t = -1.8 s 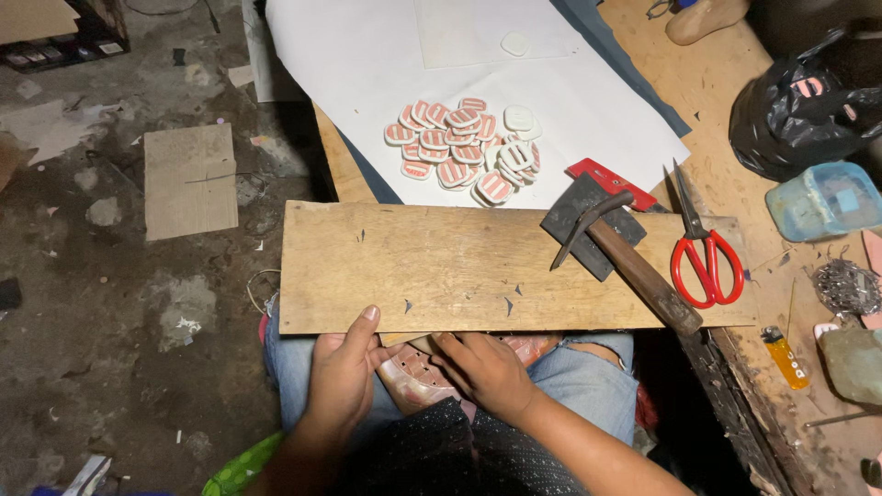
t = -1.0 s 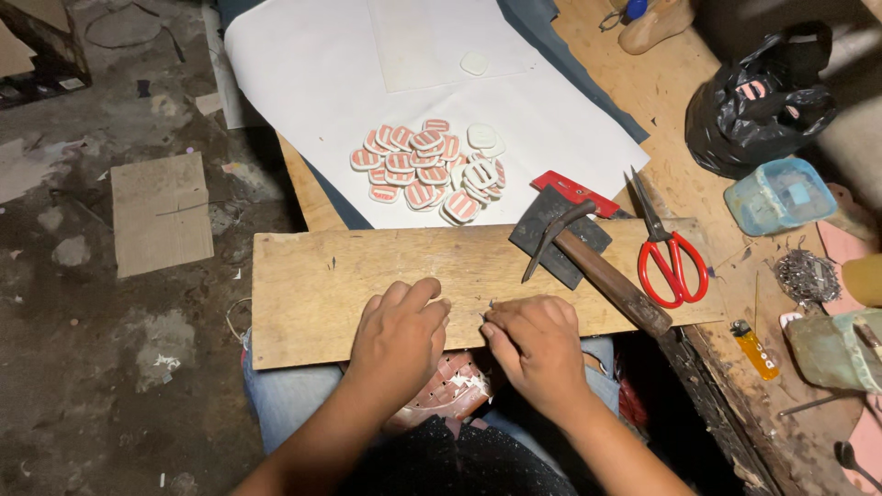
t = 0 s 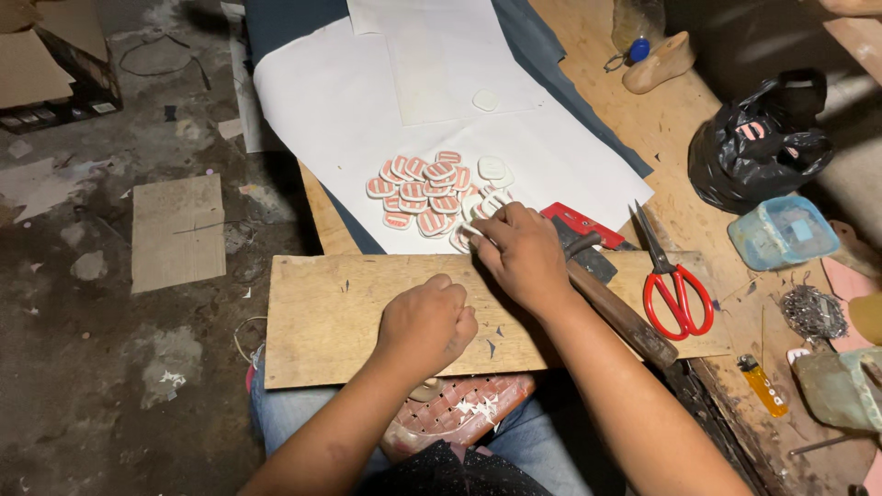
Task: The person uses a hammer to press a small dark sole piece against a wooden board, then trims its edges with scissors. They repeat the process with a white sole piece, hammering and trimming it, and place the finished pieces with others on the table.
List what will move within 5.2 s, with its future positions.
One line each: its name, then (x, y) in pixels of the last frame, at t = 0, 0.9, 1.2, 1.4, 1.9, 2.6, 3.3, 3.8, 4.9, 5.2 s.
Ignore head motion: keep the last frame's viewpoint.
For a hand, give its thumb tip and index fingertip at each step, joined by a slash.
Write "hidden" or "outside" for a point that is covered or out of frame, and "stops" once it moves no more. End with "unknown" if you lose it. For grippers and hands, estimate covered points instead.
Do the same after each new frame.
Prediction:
red-handled scissors: (666, 270) (664, 269) (683, 251) (549, 348) (506, 376) (500, 373) (495, 371) (501, 382) (510, 386) (515, 391)
left hand: (469, 311)/(453, 316) (456, 294)/(453, 278) (451, 294)/(451, 278) (449, 289)/(450, 278) (438, 287)/(439, 276) (445, 287)/(445, 277) (445, 290)/(444, 277) (445, 288)/(446, 276) (450, 295)/(455, 281) (454, 303)/(452, 272)
right hand: (476, 240)/(477, 222) (660, 292)/(696, 272) (669, 293)/(696, 270) (559, 372)/(553, 348) (530, 391)/(488, 390) (504, 390)/(486, 393) (499, 394)/(484, 393) (506, 395)/(485, 401) (512, 408)/(506, 412) (522, 407)/(499, 410)

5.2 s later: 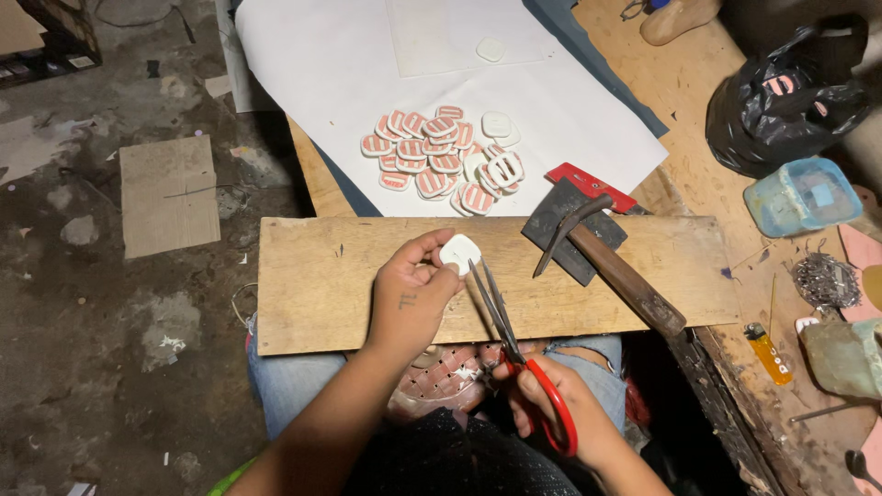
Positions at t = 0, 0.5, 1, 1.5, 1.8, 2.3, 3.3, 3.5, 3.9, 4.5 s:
left hand: (454, 269)/(452, 237) (445, 259)/(458, 246) (442, 245)/(451, 251) (447, 246)/(461, 256) (448, 245)/(464, 259) (451, 255)/(453, 261) (446, 256)/(458, 260) (449, 255)/(459, 259) (454, 260)/(460, 260) (454, 260)/(461, 267)
right hand: (522, 374)/(499, 377) (511, 370)/(490, 366) (518, 366)/(495, 367) (518, 364)/(502, 368) (520, 366)/(501, 362) (517, 370)/(505, 372) (521, 364)/(498, 367) (523, 364)/(500, 363) (522, 369)/(499, 356) (516, 374)/(503, 354)

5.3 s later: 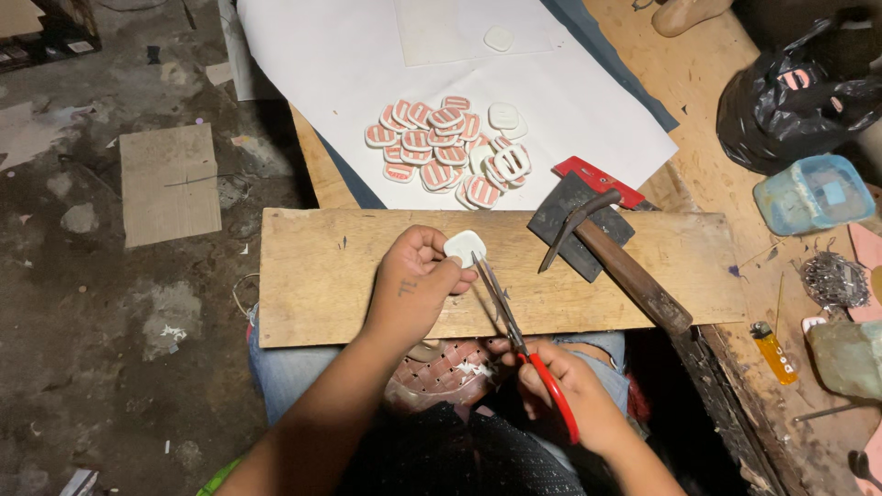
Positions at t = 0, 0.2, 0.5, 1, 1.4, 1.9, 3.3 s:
red-handled scissors: (518, 343) (514, 345) (511, 343) (519, 335) (520, 333) (524, 338) (690, 242)
small white rounded-square piece: (464, 249) (465, 249) (463, 253) (469, 258) (469, 260) (470, 259) (480, 272)
wooden-handled hammer: (616, 262) (616, 262) (616, 262) (616, 262) (616, 262) (616, 262) (622, 304)
left hand: (458, 259)/(453, 246) (458, 260)/(460, 239) (445, 239)/(457, 249) (449, 242)/(466, 255) (452, 242)/(467, 257) (452, 242)/(465, 254) (465, 269)/(473, 260)
right hand: (519, 369)/(500, 353) (522, 364)/(498, 359) (518, 364)/(496, 354) (524, 361)/(510, 358) (526, 363)/(513, 359) (535, 370)/(532, 363) (579, 330)/(587, 307)

